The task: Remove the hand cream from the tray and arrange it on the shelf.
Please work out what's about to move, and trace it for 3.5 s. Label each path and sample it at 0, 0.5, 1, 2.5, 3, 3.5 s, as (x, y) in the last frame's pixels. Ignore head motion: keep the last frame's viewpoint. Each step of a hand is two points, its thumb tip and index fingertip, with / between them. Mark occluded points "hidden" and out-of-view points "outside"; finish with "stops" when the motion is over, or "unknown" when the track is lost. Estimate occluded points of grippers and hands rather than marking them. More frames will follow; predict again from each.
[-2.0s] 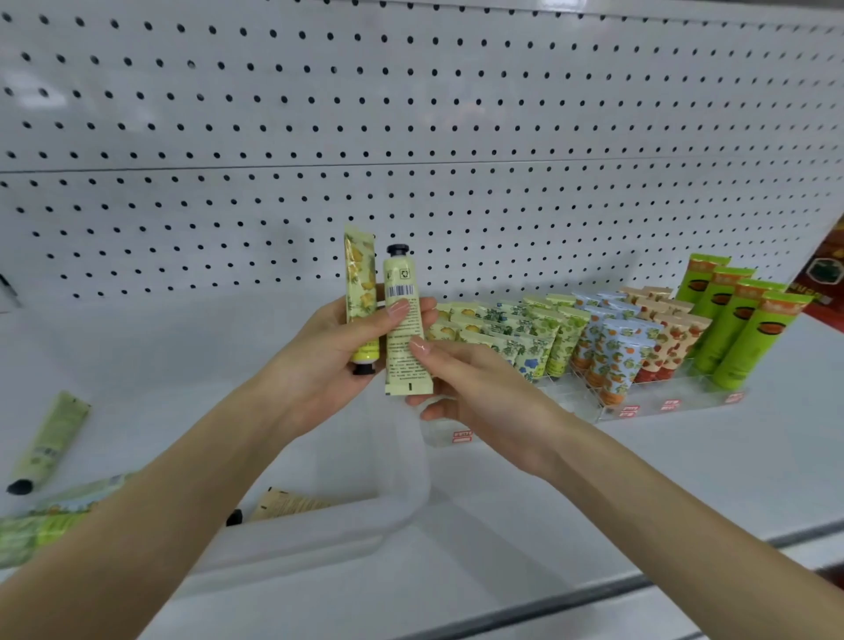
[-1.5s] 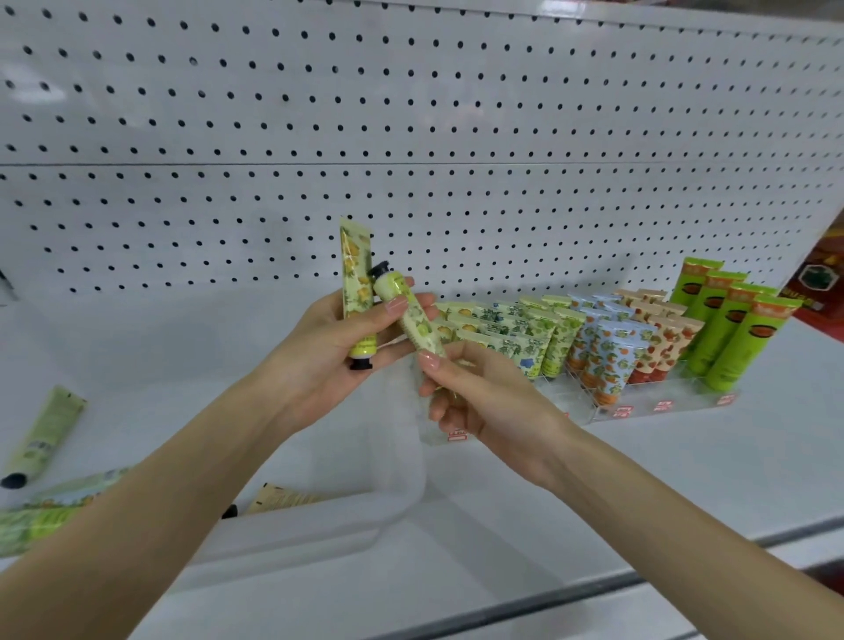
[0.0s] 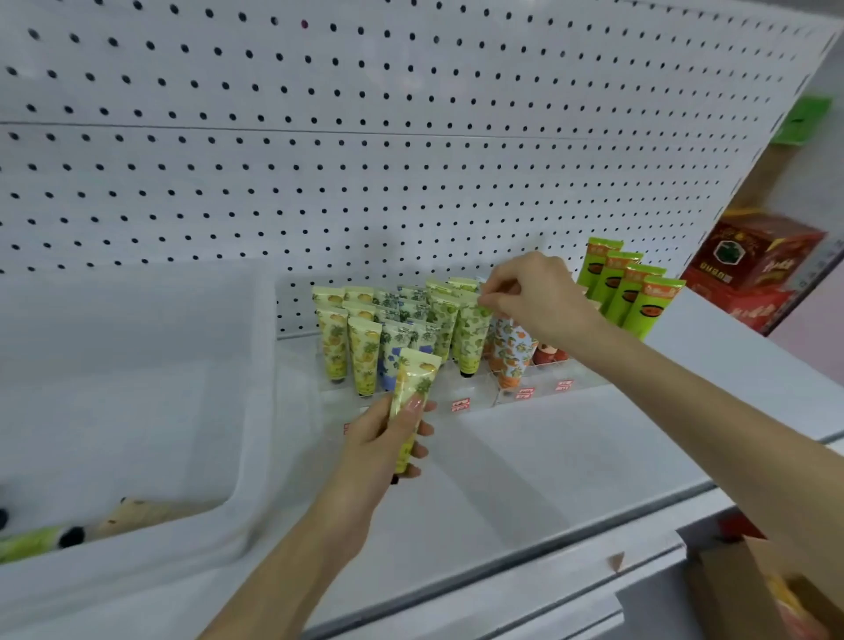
yellow pineapple hand cream tube: (410, 409) (388, 422) stops
left hand: (417, 395)/(435, 404) (396, 409)/(416, 414) (393, 409)/(414, 414) stops

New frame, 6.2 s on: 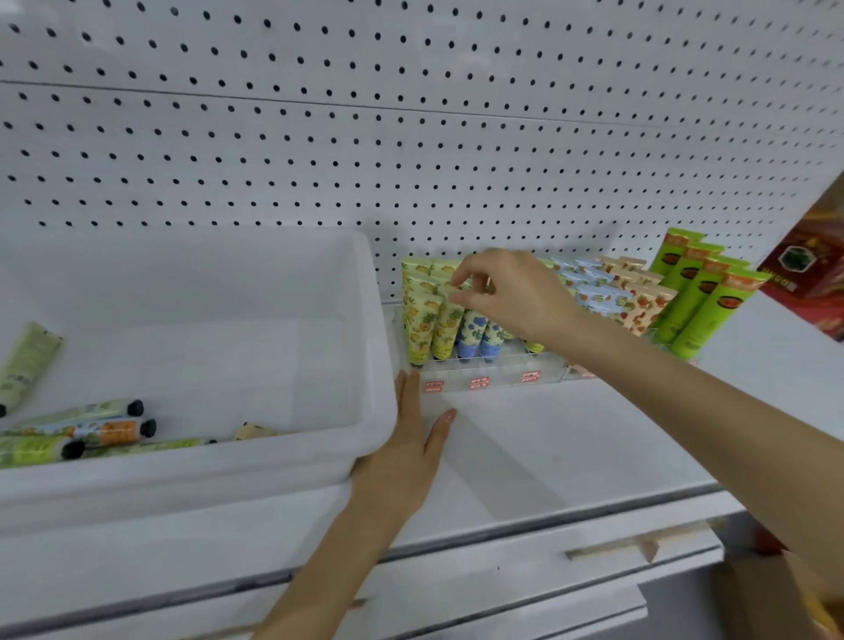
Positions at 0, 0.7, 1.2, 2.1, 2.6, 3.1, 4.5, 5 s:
blue floral hand cream tube: (82, 414) (82, 414) (82, 414) (36, 425) (0, 334) (30, 336) hidden hidden
orange and pale blue hand cream tube: (92, 433) (92, 433) (92, 433) (42, 448) (51, 351) (71, 347) hidden hidden
green patterned hand cream tube: (33, 450) (33, 450) (33, 450) (33, 450) (33, 450) (33, 450) (33, 450) (12, 483)
left hand: (450, 406)/(411, 361) (239, 409)/(241, 334) outside outside outside/(9, 295) (20, 374)/(30, 391) unknown
right hand: (447, 290)/(452, 282) (300, 326)/(295, 287) (2, 380)/(62, 370) outside/(57, 436) outside/(19, 345) outside/(44, 336) (34, 312)/(59, 333) outside/(33, 467)

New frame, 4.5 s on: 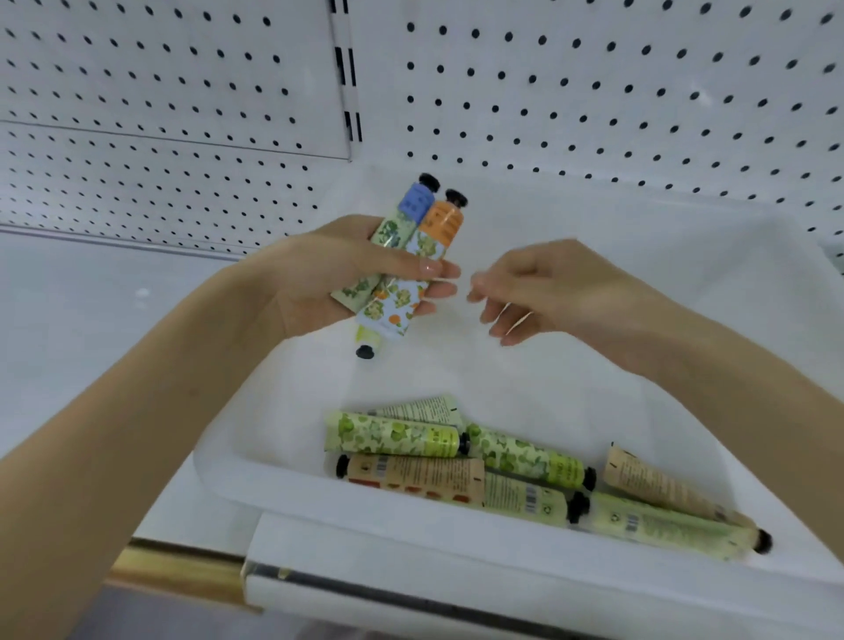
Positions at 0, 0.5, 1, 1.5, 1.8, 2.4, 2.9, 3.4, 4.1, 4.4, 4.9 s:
blue floral hand cream tube: hidden hidden (395, 249) (428, 264) (423, 263) (418, 270) (426, 271) (464, 251) outside outside outside
orange and pale blue hand cream tube: hidden hidden (420, 280) (383, 356) (363, 349) (354, 343) (357, 347) (408, 349) outside outside outside
green patterned hand cream tube: (397, 435) (401, 441) (476, 354) (447, 303) (437, 306) (434, 309) (440, 316) (500, 308) outside outside outside
green patterned hand cream tube: (530, 459) (530, 459) (530, 459) (530, 459) (530, 459) (523, 465) (527, 412) (693, 311) outside outside outside
right hand: (467, 284)/(470, 306) (407, 454)/(424, 436) (490, 317)/(470, 326) (493, 266)/(492, 253) (500, 310)/(513, 299) (494, 451)/(498, 447) (507, 399)/(503, 393) (708, 258)/(690, 266) outside outside outside

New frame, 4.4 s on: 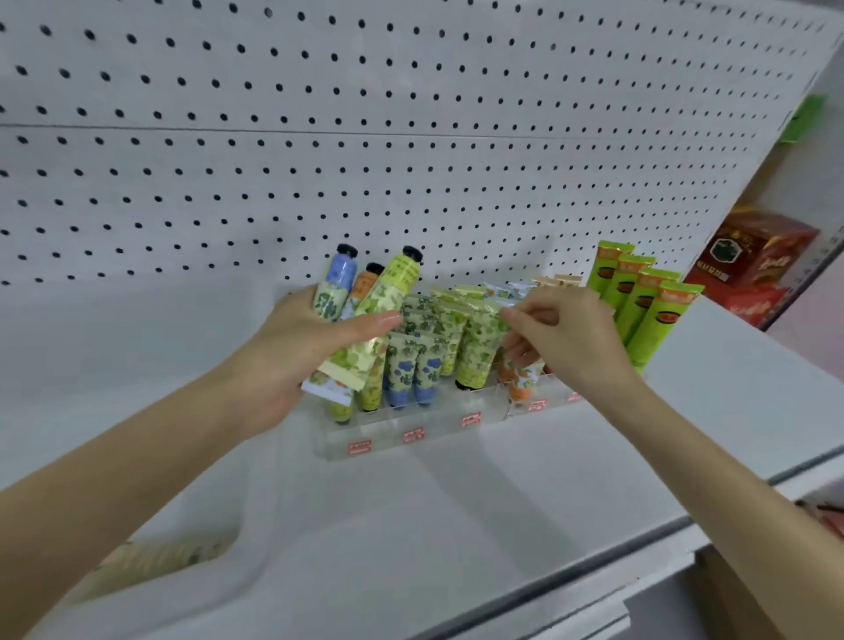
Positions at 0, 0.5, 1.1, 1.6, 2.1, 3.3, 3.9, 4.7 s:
blue floral hand cream tube: (330, 298) (326, 286) (327, 288) (337, 291) (382, 307) (370, 330) (377, 336) (380, 336)
orange and pale blue hand cream tube: (359, 296) (353, 280) (354, 283) (366, 287) (407, 323) (390, 364) (392, 373) (401, 371)
green patterned hand cream tube: (376, 317) (371, 299) (371, 305) (385, 312) (422, 348) (525, 374) (502, 379) (499, 377)
green patterned hand cream tube: (481, 346) (465, 349) (458, 357) stops
left hand: (404, 321)/(394, 307) (400, 294)/(384, 287) (399, 304)/(390, 295) (409, 312)/(397, 299) (460, 381)/(434, 330) (413, 329)/(424, 331) (418, 339)/(428, 340) (421, 339)/(432, 340)
right hand: (504, 311)/(505, 333) (480, 321)/(478, 337) (469, 334)/(472, 334) (489, 327)/(487, 318) (457, 309)/(450, 329) (536, 354)/(538, 363) (511, 355)/(523, 354) (510, 351)/(515, 341)

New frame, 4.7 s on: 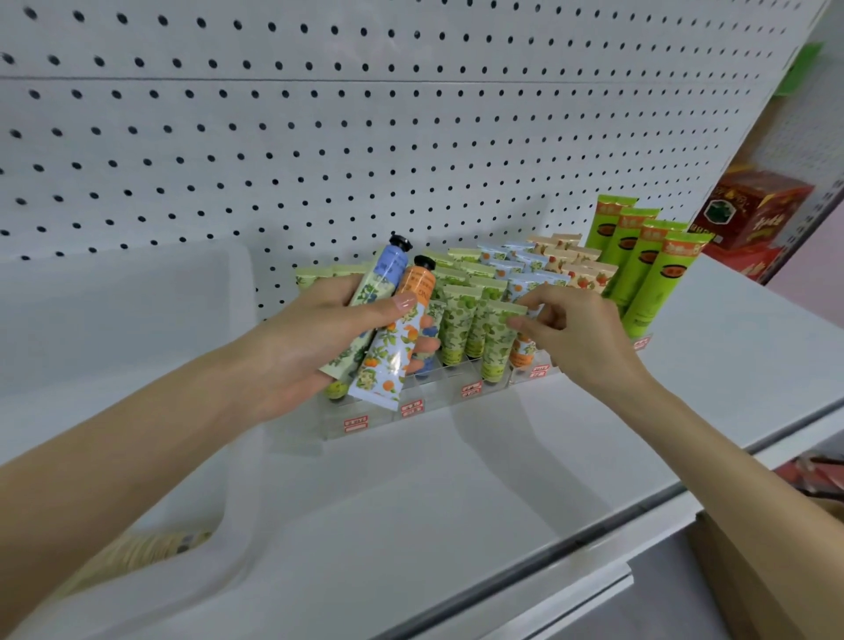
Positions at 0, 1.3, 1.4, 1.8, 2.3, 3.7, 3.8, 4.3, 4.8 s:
blue floral hand cream tube: (369, 301) (466, 411) (482, 419) (523, 426) (519, 425) (520, 410) (513, 405) (478, 360) (439, 353)
orange and pale blue hand cream tube: (394, 337) (689, 301) (694, 325) (608, 304) (571, 324) (565, 314) stops
left hand: (414, 301)/(427, 303) (510, 404)/(488, 404) (511, 412)/(492, 429) (529, 405)/(534, 391) (522, 409)/(523, 389) (523, 396)/(501, 383) (510, 400)/(497, 392) (418, 411)/(410, 400) (430, 455)/(386, 418)
right hand: (510, 314)/(514, 304) (745, 292)/(703, 299) (716, 298)/(693, 309) (615, 285)/(612, 280) (566, 312)/(572, 302) (584, 391)/(573, 378) (542, 420)/(532, 406) (495, 344)/(491, 354) (444, 347)/(456, 341)

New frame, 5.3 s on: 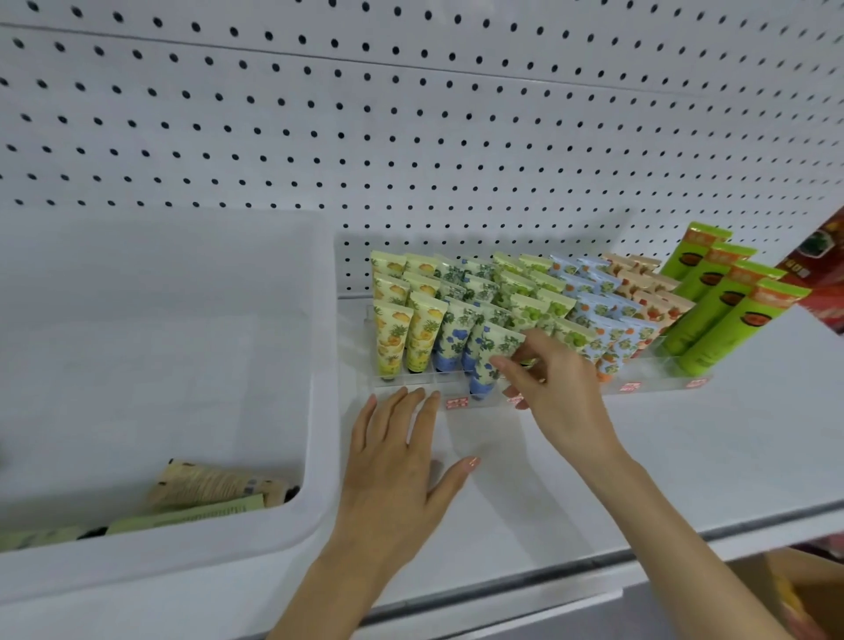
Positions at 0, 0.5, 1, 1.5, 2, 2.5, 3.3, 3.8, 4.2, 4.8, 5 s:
beige hand cream tube: (218, 486) (218, 486) (218, 486) (218, 486) (218, 486) (203, 499) (177, 525) (81, 488) outside outside outside
green patterned hand cream tube: (185, 515) (185, 515) (185, 515) (185, 515) (185, 515) (185, 515) (153, 569) (24, 488) outside outside outside
left hand: (468, 447)/(431, 405) (465, 445)/(429, 407) (520, 465)/(488, 404) (11, 385)/outside outside outside outside outside outside outside outside
right hand: (493, 354)/(513, 365) (495, 359)/(523, 370) (539, 345)/(541, 310) (183, 367)/(201, 331) (137, 478)/(200, 422) (159, 535)/(219, 471) (139, 578)/(180, 565) (9, 510)/(14, 514) outside outside outside

